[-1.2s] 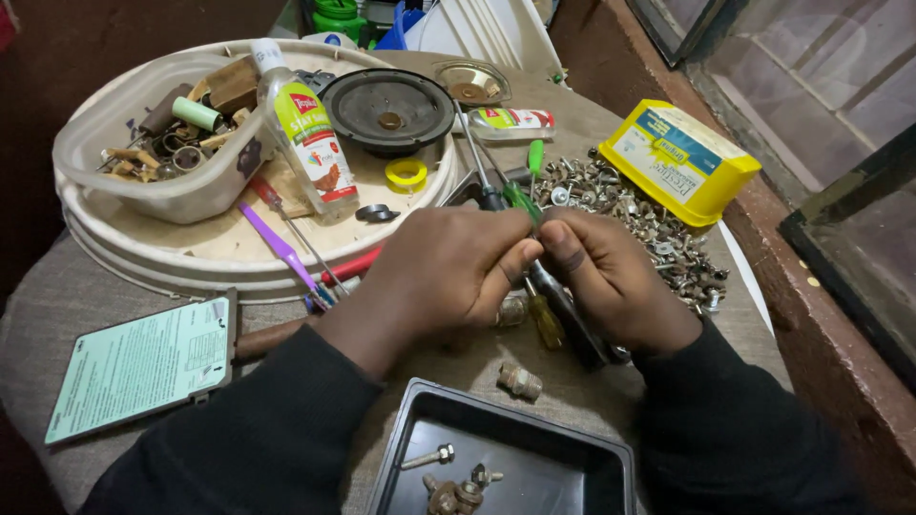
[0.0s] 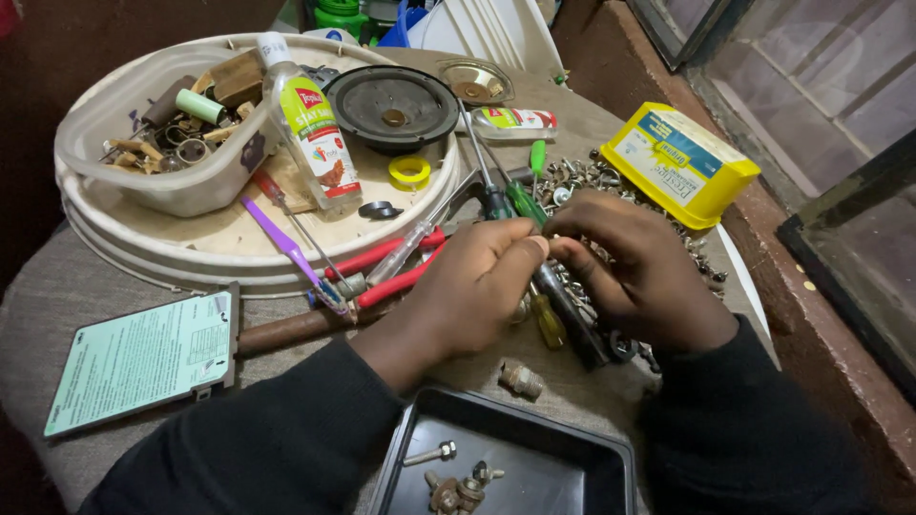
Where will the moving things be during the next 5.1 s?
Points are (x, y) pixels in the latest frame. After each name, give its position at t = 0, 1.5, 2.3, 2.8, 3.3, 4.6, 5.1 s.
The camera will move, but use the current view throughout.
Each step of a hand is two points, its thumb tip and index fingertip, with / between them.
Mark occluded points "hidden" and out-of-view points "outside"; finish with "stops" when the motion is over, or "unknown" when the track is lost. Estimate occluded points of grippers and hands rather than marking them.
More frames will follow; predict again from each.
small metal nut: hidden hidden (538, 223) (546, 245) hidden (560, 191) (544, 176)
small silver bolt: hidden hidden hidden (538, 252) hidden hidden (469, 194)
left hand: (536, 239)/(522, 276) (543, 233)/(525, 254) (528, 224)/(505, 230) (537, 258)/(522, 240) (540, 263)/(532, 249) (450, 175)/(408, 172) (533, 194)/(536, 139)
right hand: (557, 238)/(541, 236) (551, 239)/(549, 267) (544, 233)/(523, 221) (563, 231)/(555, 280) (556, 235)/(543, 285) (574, 191)/(566, 191) (541, 178)/(519, 169)

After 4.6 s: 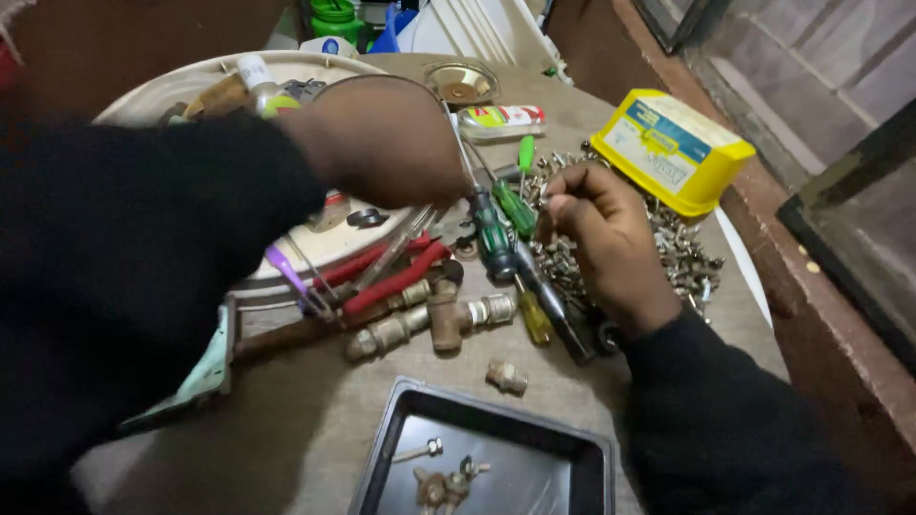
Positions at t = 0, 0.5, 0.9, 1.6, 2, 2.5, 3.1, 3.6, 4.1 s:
small metal nut: (544, 203) (530, 190) (519, 206) (524, 213) (521, 225) (522, 227) (507, 210) (504, 211) (514, 220)
left hand: (448, 191)/(411, 189) (519, 206)/(519, 158) (514, 212)/(523, 187) (517, 223)/(506, 217) (518, 236)/(510, 221) (510, 231)/(511, 218) (505, 222)/(494, 229) (498, 209)/(495, 233) (502, 221)/(505, 257)
right hand: (556, 203)/(549, 202) (527, 192)/(507, 184) (523, 209)/(496, 198) (526, 204)/(521, 236) (531, 207)/(535, 250) (525, 222)/(514, 231) (511, 214)/(504, 237) (510, 212)/(499, 233) (521, 227)/(524, 192)

